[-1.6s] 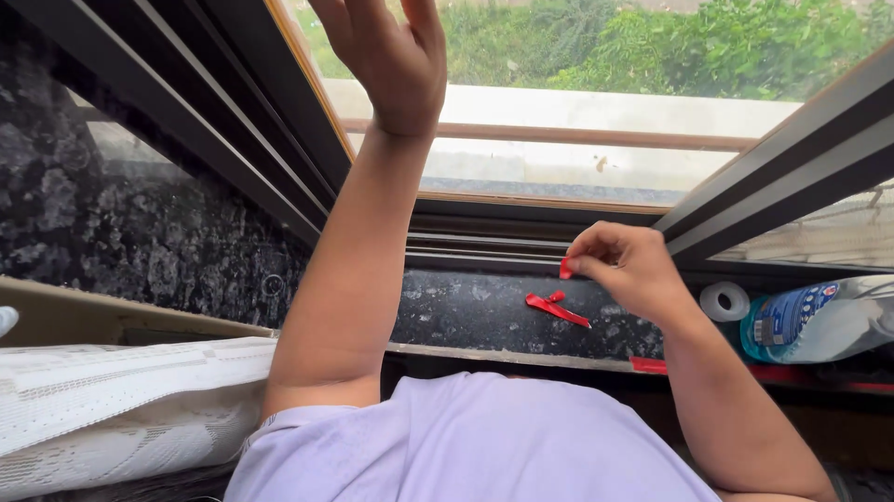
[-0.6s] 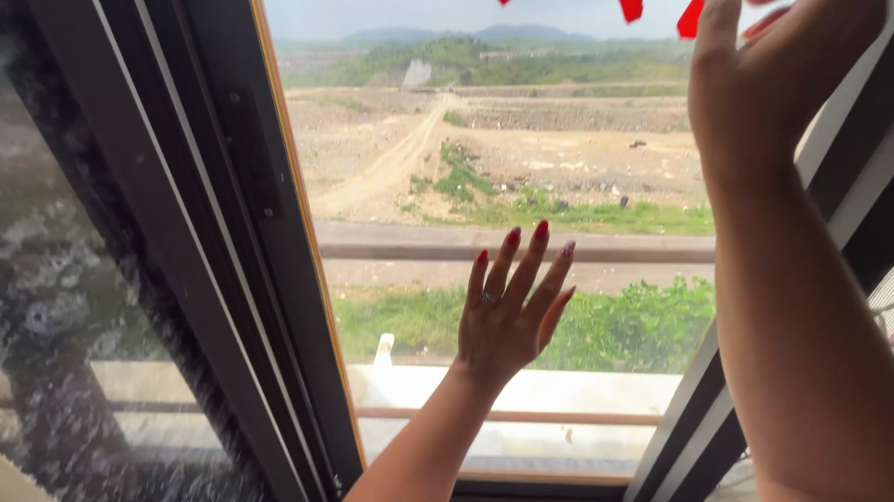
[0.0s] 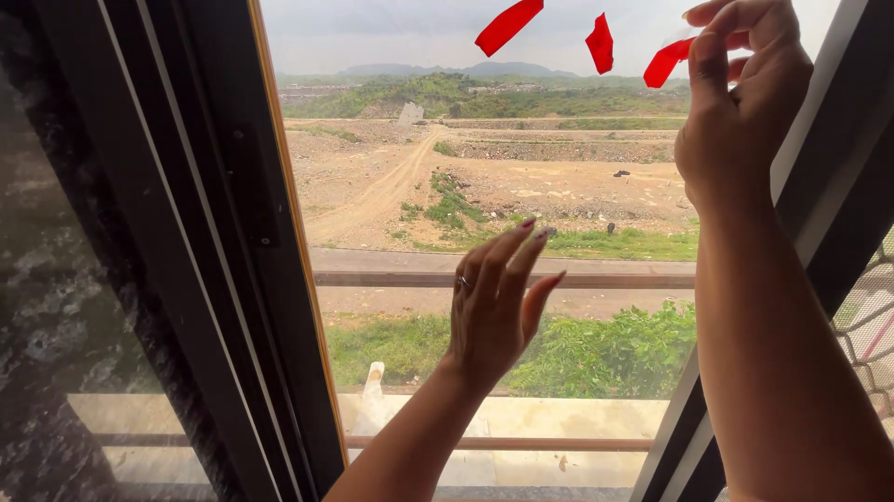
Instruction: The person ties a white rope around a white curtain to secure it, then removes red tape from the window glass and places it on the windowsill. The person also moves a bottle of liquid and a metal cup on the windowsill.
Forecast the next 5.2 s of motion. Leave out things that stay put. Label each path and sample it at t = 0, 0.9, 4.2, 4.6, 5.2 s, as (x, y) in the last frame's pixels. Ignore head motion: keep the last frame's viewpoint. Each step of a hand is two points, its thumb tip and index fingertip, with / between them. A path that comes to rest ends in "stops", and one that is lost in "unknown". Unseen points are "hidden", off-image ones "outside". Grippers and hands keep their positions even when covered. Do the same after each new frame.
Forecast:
red tape strip: (666, 61) (661, 90) hidden hidden outside
red tape strip: (508, 25) (490, 32) hidden (546, 169) (522, 493)
short red tape piece: (601, 45) (601, 45) hidden hidden (560, 496)
left hand: (567, 271)/(544, 227) (528, 11)/outside (581, 91)/(577, 62) (557, 143)/(560, 119) (522, 446)/(527, 461)
right hand: (703, 35)/(702, 44) (685, 31)/(716, 43) (678, 61)/(683, 81) (628, 136)/(636, 148) outside/(569, 480)

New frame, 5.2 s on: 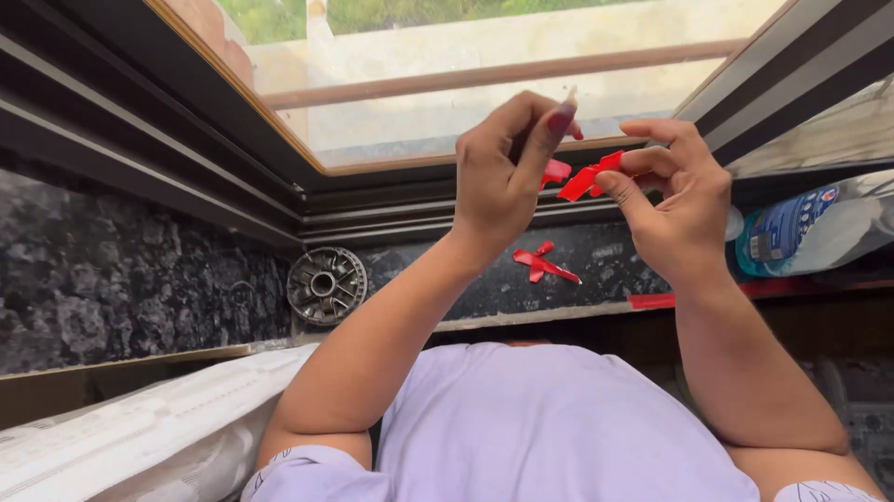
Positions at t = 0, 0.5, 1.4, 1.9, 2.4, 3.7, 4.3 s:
red tape strip: (580, 183) (558, 261) hidden hidden hidden hidden hidden
red tape strip: (556, 172) (538, 242) hidden hidden hidden hidden hidden
left hand: (560, 110)/(565, 128) (525, 238)/(533, 232) (518, 264)/(529, 235) (527, 257)/(531, 249) (530, 264)/(534, 256) (532, 279)/(535, 254) (525, 266)/(530, 262)
right hand: (602, 174)/(623, 140) (569, 252)/(566, 242) (532, 262)/(534, 245) (542, 256)/(542, 249) (543, 268)/(543, 254) (543, 272)/(544, 250) (542, 275)/(540, 260)

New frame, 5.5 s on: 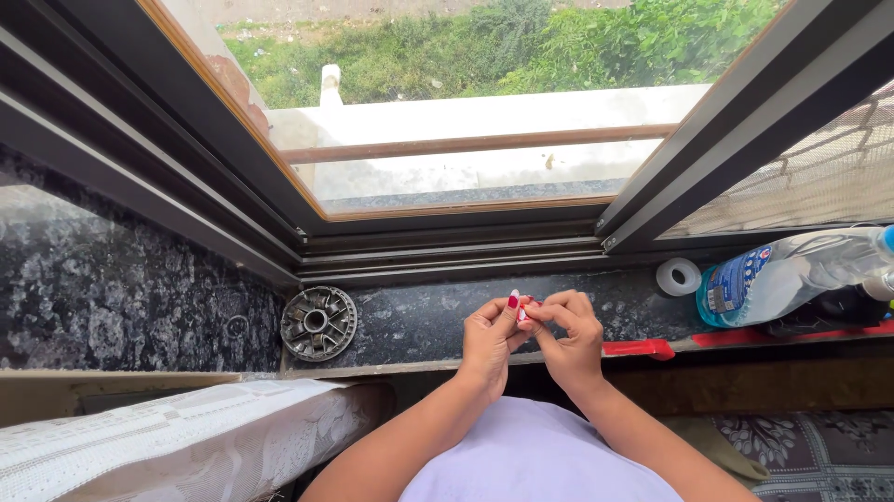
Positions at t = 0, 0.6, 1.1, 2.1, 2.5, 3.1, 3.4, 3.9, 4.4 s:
bunch of red tape scraps: (524, 315) (533, 321) hidden hidden (539, 305) (549, 310) (555, 312) (564, 316) (525, 385)
left hand: (514, 297)/(528, 305) (522, 301)/(545, 319) (526, 297)/(532, 312) (527, 294)/(544, 307) (537, 296)/(543, 304) (533, 287)/(560, 296) (548, 287)/(574, 292) (563, 312)/(568, 317) (517, 389)/(541, 386)
right hand: (522, 319)/(527, 306) (539, 307)/(526, 302) (530, 311)/(523, 294) (533, 310)/(525, 291) (545, 305)/(521, 291) (542, 292)/(538, 287) (554, 292)/(550, 288) (568, 327)/(552, 307) (520, 387)/(514, 384)

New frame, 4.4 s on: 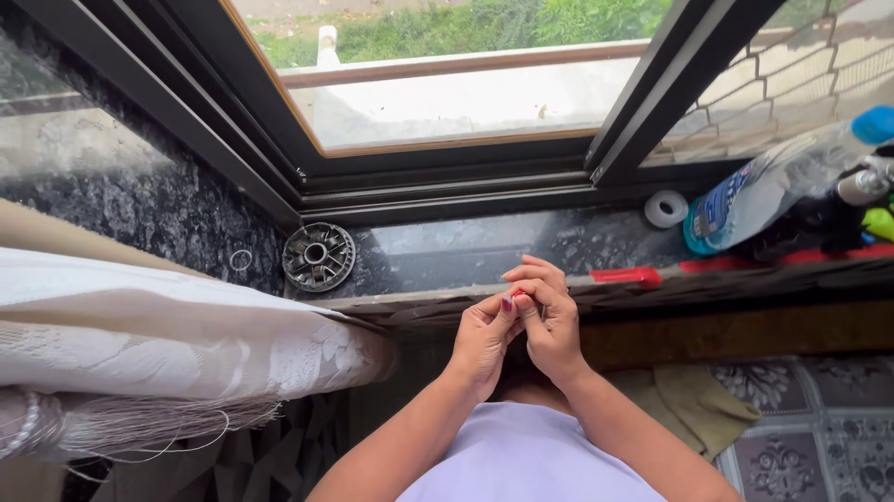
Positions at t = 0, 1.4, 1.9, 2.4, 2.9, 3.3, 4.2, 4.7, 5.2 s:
bunch of red tape scraps: (518, 294) (534, 342) (479, 334) (520, 333) hidden hidden hidden (522, 284) (555, 289)
folded red tape piece: (647, 278) (647, 278) (647, 278) (647, 278) (647, 278) (657, 256) (630, 263) hidden hidden
left hand: (510, 296)/(533, 297) (530, 332)/(539, 337) (477, 332)/(476, 328) (518, 316)/(512, 330) (580, 326)/(578, 311) (584, 311)/(583, 301) (553, 265)/(553, 248) (527, 277)/(534, 272) (552, 284)/(560, 274)
right hand: (513, 295)/(508, 294) (547, 348)/(539, 324) (608, 306)/(606, 292) (591, 327)/(585, 319) (655, 270)/(663, 257) (651, 255)/(655, 252) (635, 261)/(641, 257) (591, 270)/(603, 251) (616, 273)/(644, 243)

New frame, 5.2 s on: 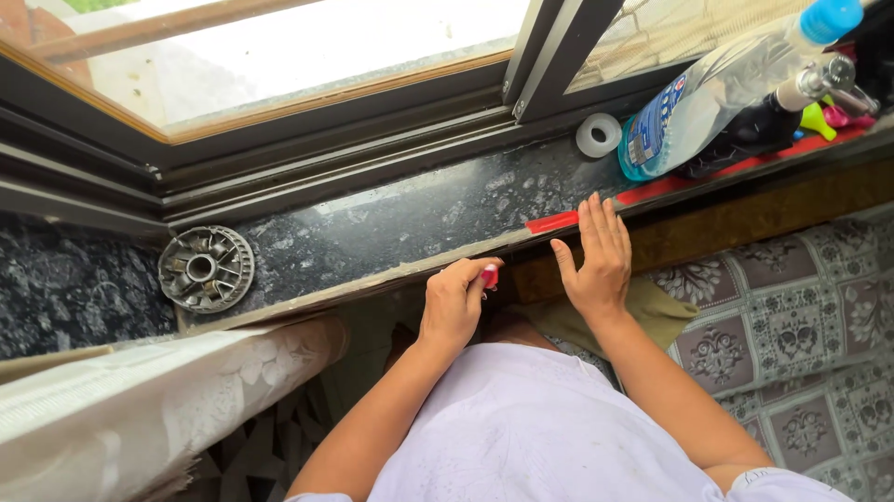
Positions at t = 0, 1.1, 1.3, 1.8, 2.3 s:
bunch of red tape scraps: (490, 279) (497, 312) (490, 306) (502, 322) hidden
left hand: (488, 270)/(495, 257) (494, 286)/(490, 271) (479, 274)/(473, 268) (488, 249)/(490, 238) (529, 212)/(541, 200)
right hand: (557, 240)/(585, 203) (500, 301)/(493, 295) (503, 298)/(492, 293) (508, 284)/(506, 278) (676, 203)/(700, 193)

